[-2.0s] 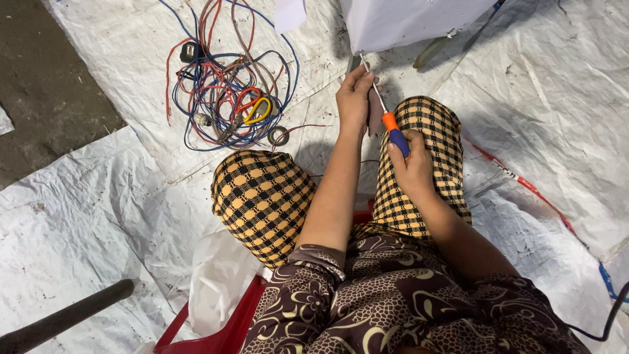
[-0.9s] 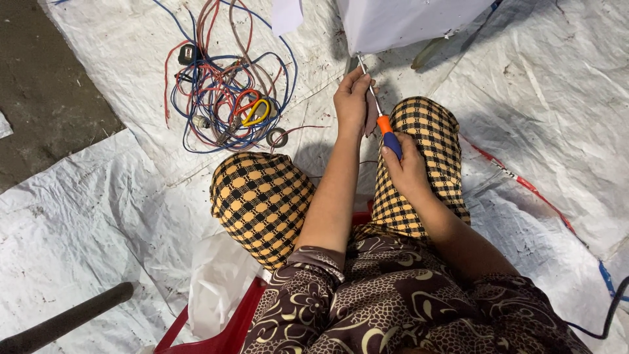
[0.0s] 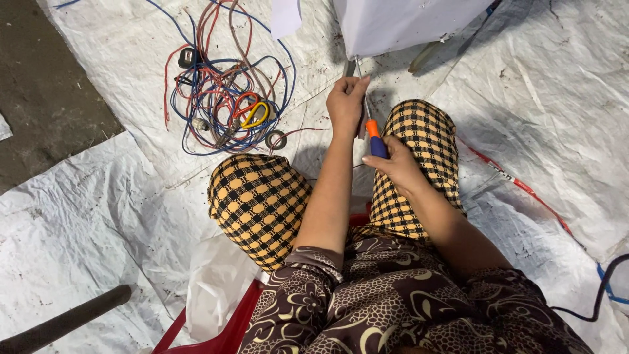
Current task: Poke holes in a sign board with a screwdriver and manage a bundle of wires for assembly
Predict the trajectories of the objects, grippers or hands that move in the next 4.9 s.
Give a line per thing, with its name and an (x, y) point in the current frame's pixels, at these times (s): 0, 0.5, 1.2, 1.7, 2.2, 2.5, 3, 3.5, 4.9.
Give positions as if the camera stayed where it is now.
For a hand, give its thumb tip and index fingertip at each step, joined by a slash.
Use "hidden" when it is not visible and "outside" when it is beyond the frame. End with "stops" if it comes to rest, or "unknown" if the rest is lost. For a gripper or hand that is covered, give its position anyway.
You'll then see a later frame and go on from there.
small pinkish-brown cloth: (363, 119) (367, 117) (364, 121) (368, 115) (374, 114) (374, 111) (373, 109) (367, 118) (367, 124)
right hand: (367, 156)/(374, 144) (385, 147)/(381, 143) (380, 147)/(377, 143) (381, 148)/(374, 145) (385, 142)/(368, 145) (380, 150)/(366, 144) (382, 138)/(366, 144) (374, 145)/(379, 147) (383, 141)/(386, 140)

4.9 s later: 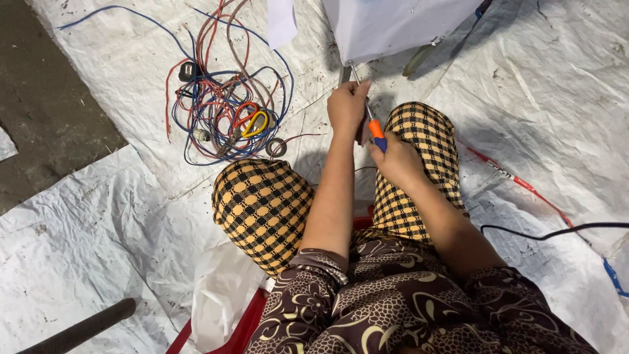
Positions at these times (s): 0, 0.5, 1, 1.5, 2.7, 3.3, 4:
right hand: (379, 145)/(382, 144) (369, 141)/(363, 147) (372, 137)/(362, 141) (377, 139)/(387, 134) (384, 137)/(394, 132) (380, 142)/(385, 139) (381, 136)/(382, 134)

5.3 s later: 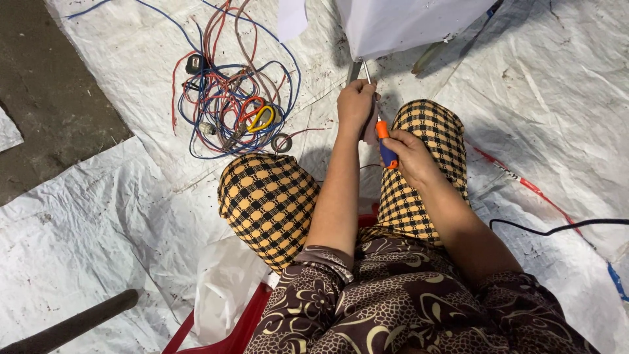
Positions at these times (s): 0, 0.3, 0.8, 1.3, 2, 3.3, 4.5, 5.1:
orange and blue screwdriver: (381, 128) (381, 130) (380, 129) (433, 110) hidden outside outside outside
small pinkish-brown cloth: (371, 127) (369, 129) (369, 128) (393, 124) (350, 128) (339, 130) stops
left hand: (374, 88)/(374, 89) (374, 88)/(374, 92) (372, 89)/(371, 92) (407, 69)/(407, 65) (433, 142)/(417, 130) (410, 134)/(401, 124) stops
right hand: (386, 139)/(383, 138) (385, 140)/(382, 140) (384, 140)/(382, 139) (439, 126)/(445, 110) unknown

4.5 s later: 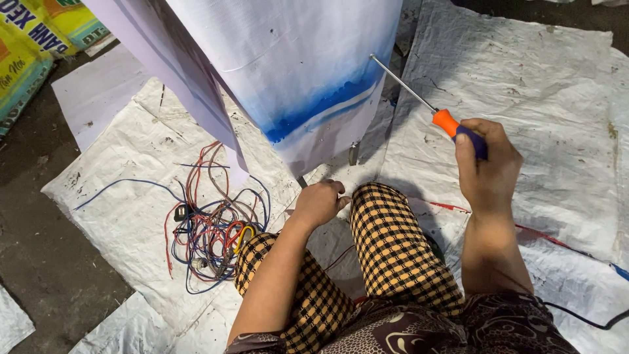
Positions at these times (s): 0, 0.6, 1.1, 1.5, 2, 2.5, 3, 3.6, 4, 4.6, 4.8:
orange and blue screwdriver: (444, 120) (459, 99) (445, 93) (448, 90) (455, 88) (447, 96) (448, 91) (448, 88) (429, 99) (439, 111) (434, 118)
small pinkish-brown cloth: (290, 212) (291, 210) (289, 211) (289, 211) (289, 212) (289, 212) (288, 213) (345, 200) (395, 131) (383, 119) (385, 122)
left hand: (347, 198)/(338, 193) (346, 197)/(338, 191) (347, 197)/(336, 193) (346, 197)/(336, 194) (346, 200)/(336, 194) (346, 200)/(336, 193) (345, 200)/(335, 194) (378, 157)/(373, 154) (403, 69)/(408, 91) (380, 58)/(396, 72) (377, 60)/(397, 70)
right hand: (463, 138)/(466, 127) (478, 116)/(484, 91) (465, 124)/(477, 110) (476, 120)/(511, 88) (487, 118)/(515, 92) (476, 132)/(481, 123) (487, 112)/(502, 97) (468, 116)/(483, 107) (447, 131)/(457, 116) (465, 138)/(465, 114) (459, 150)/(453, 111)

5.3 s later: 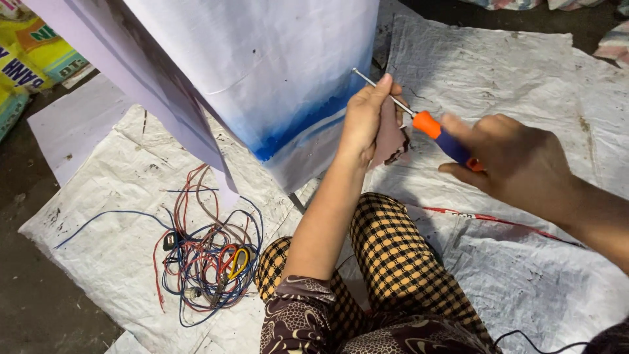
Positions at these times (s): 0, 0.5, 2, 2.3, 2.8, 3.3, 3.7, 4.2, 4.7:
orange and blue screwdriver: (426, 123) (428, 123) (433, 123) (435, 125) (433, 121) (436, 115) stops
left hand: (385, 79)/(397, 94) (385, 78)/(398, 97) (392, 83)/(403, 94) (395, 85)/(405, 96) (389, 81)/(403, 88) (395, 85)/(400, 97) (396, 85)/(405, 93) (395, 86)/(408, 84) (397, 88)/(408, 85)
right hand: (449, 170)/(448, 118) (453, 161)/(448, 125) (464, 138)/(455, 155) (450, 155)/(457, 123) (461, 150)/(450, 147) (485, 128)/(453, 116) (463, 143)/(482, 120) (465, 151)/(489, 104) (460, 162)/(465, 121)

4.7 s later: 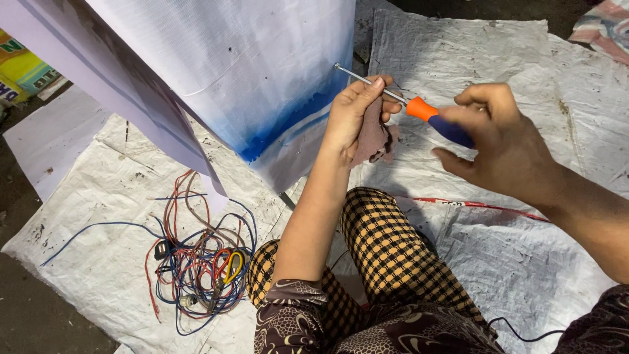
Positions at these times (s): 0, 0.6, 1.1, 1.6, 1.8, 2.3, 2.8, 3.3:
orange and blue screwdriver: (420, 108) (425, 112) (443, 94) (444, 53) (431, 52) outside outside outside
small pinkish-brown cloth: (371, 136) (371, 138) (359, 138) (358, 142) (358, 142) (344, 150) (320, 153) (317, 152)
left hand: (378, 84)/(389, 80) (382, 86)/(391, 82) (377, 89)/(382, 78) (377, 90)/(382, 78) (375, 90)/(381, 79) (359, 92)/(366, 80) (329, 90)/(338, 79) (324, 87)/(334, 77)
right hand: (443, 153)/(445, 112) (449, 137)/(446, 115) (457, 122)/(465, 100) (471, 82)/(480, 51) (458, 81)/(464, 51) outside outside outside

